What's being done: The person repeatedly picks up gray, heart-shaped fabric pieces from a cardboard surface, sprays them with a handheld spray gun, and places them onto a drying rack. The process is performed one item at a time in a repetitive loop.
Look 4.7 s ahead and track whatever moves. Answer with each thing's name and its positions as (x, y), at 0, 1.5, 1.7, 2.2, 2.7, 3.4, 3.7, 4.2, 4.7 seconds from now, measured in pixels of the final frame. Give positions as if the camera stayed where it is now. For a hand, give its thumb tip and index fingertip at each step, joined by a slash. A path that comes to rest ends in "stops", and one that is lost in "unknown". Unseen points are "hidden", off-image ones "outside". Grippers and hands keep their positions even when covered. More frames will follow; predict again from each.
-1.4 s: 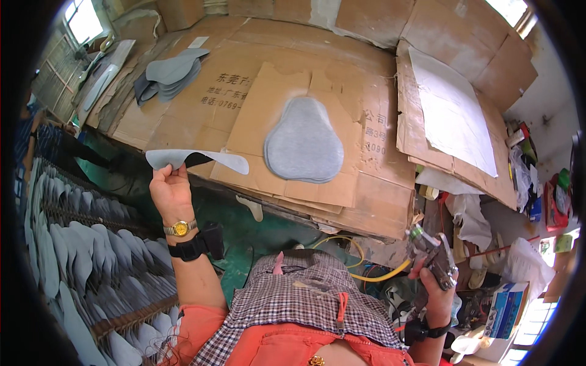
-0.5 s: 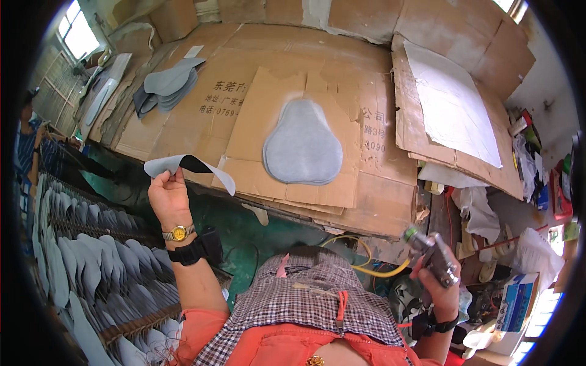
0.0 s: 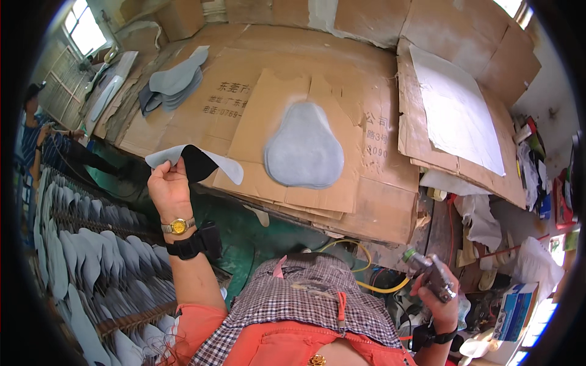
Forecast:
metal spray gun with yellow hose: (432, 274) (197, 270) (183, 285) (184, 282) (313, 245) (391, 238) (370, 217) (295, 188) (211, 169)
gray pear-shaped fabric piece: (194, 161) hidden hidden (71, 330) stops
gray pear-shaped fabric piece: (304, 147) (304, 147) (304, 147) (304, 147) (304, 147) (307, 144) (254, 116) (41, 144) hidden
right hand: (421, 288)/(429, 255) (207, 286)/(195, 273) (192, 299)/(177, 282) (192, 295)/(179, 279) (307, 263)/(304, 235) (380, 251)/(386, 230) (362, 231)/(363, 209) (293, 200)/(289, 189) (211, 183)/(205, 165)

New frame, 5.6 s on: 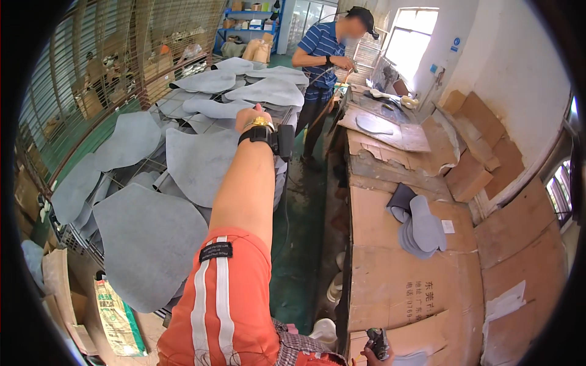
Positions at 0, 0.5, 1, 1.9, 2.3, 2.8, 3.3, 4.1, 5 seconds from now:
metal spray gun with yellow hose: (377, 343) (376, 346) (371, 351) outside hidden hidden hidden hidden hidden
left hand: (259, 106)/(256, 118) (251, 114)/(259, 114) (256, 123)/(264, 129) (309, 250)/(311, 252) (350, 311)/(350, 309) (356, 325)/(357, 318) (357, 323)/(358, 317) (364, 349)/(366, 346) (370, 361)/(374, 356)
right hand: (368, 350)/(380, 333) (366, 354)/(378, 336) (360, 359)/(372, 340) outside unknown

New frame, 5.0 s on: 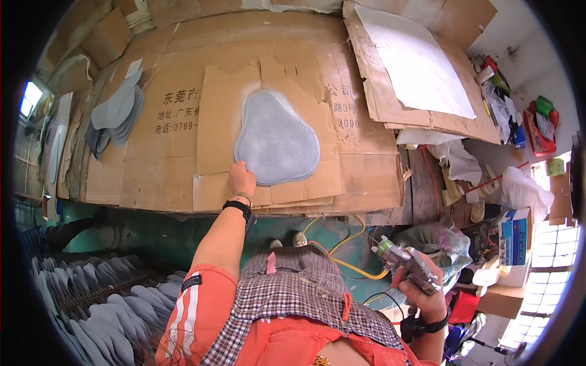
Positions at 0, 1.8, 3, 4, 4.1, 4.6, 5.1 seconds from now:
metal spray gun with yellow hose: (408, 265) (415, 278) (418, 277) (417, 276) (410, 286) (436, 226) (356, 218)
gray pear-shaped fabric piece: (276, 139) (157, 168) (164, 180) (171, 172) (171, 175) (167, 214) outside
left hand: (248, 170)/(243, 165) (128, 177)/(121, 165) (133, 186)/(131, 179) (140, 177)/(138, 169) (139, 180)/(137, 173) (143, 229)/(133, 221) unknown
right hand: (401, 282)/(408, 248) (408, 298)/(413, 261) (406, 296)/(413, 260) (402, 298)/(413, 264) (399, 306)/(410, 270) (427, 247)/(428, 212) (364, 239)/(347, 220)

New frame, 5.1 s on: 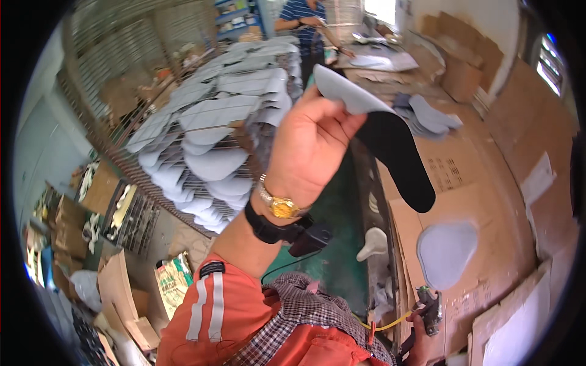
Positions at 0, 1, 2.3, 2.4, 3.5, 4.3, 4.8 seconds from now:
metal spray gun with yellow hose: (428, 308) (332, 264) (413, 357) (415, 356) (370, 260) (438, 350) outside
gray pear-shaped fabric piece: (380, 130) (151, 122) (151, 122) (151, 122) (151, 122) hidden hidden
gray pear-shaped fabric piece: (446, 253) (446, 253) (452, 252) (456, 251) (199, 109) hidden hidden
left hand: (334, 104)/(338, 79) (141, 159)/(144, 158) (435, 238)/(435, 237) (443, 235)/(443, 234) (182, 127)/(182, 127) (324, 158)/(330, 161) (384, 177)/(387, 179)
right hand: (412, 320)/(422, 305) (323, 274)/(330, 256) (403, 358)/(419, 351) (404, 356)/(419, 349) (360, 269)/(369, 250) (423, 348)/(441, 339) (403, 362)/(422, 356)

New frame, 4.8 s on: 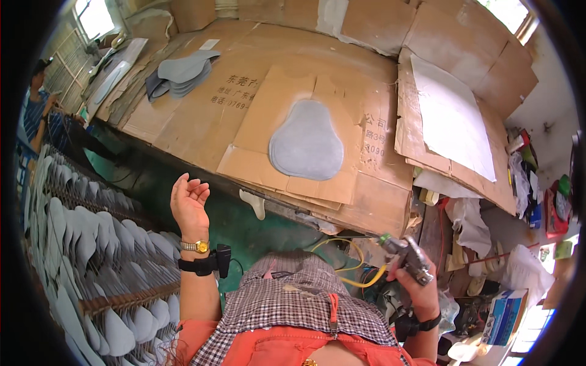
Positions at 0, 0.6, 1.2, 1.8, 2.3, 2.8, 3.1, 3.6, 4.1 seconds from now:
metal spray gun with yellow hose: (409, 258) (385, 281) (392, 267) (377, 278) (383, 293) (385, 284) (399, 283) (402, 223) (375, 181)
gray pear-shaped fabric piece: (307, 142) (307, 142) (307, 142) (307, 142) (307, 142) (307, 142) (309, 140) (321, 130) (224, 87)
left hand: (183, 179)/(188, 174) (198, 164)/(199, 159) (204, 167)/(204, 163) (237, 176)/(238, 173) (270, 158)/(271, 156) (275, 158)/(275, 155) (276, 157)/(275, 157) (302, 127)/(301, 125) (209, 83)/(212, 74)
right hand: (397, 269)/(403, 243) (368, 292)/(385, 263) (374, 274)/(391, 251) (360, 288)/(378, 260) (362, 306)/(381, 279) (369, 299)/(390, 271) (382, 297)/(402, 269) (393, 238)/(398, 214) (373, 196)/(367, 178)

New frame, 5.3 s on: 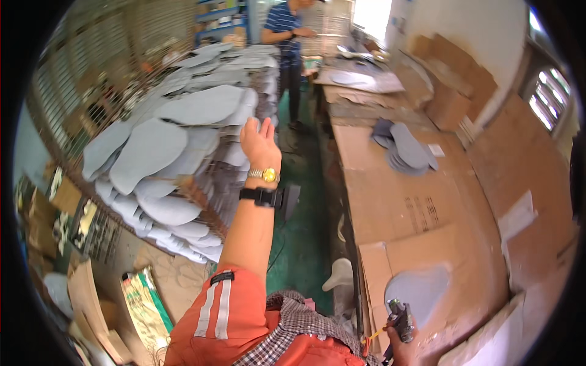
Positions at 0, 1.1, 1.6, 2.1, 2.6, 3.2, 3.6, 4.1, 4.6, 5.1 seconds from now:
metal spray gun with yellow hose: (401, 319) outside outside outside outside outside outside outside (410, 343) (279, 309)
gray pear-shaped fabric piece: (418, 295) (418, 295) (418, 295) (418, 295) (418, 295) (420, 295) (418, 294) (425, 299) (418, 310) hidden
left hand: (250, 120)/(250, 121) (376, 224)/(365, 213) (373, 234)/(365, 225) (372, 256)/(373, 253) (380, 278)/(383, 274) (388, 278)/(389, 274) (382, 283)/(385, 276) (416, 294)/(421, 284) (397, 259)/(407, 221) unknown
right hand: (393, 323)/(399, 311) outside outside outside outside outside outside outside (399, 353)/(406, 338) (270, 321)/(273, 298)

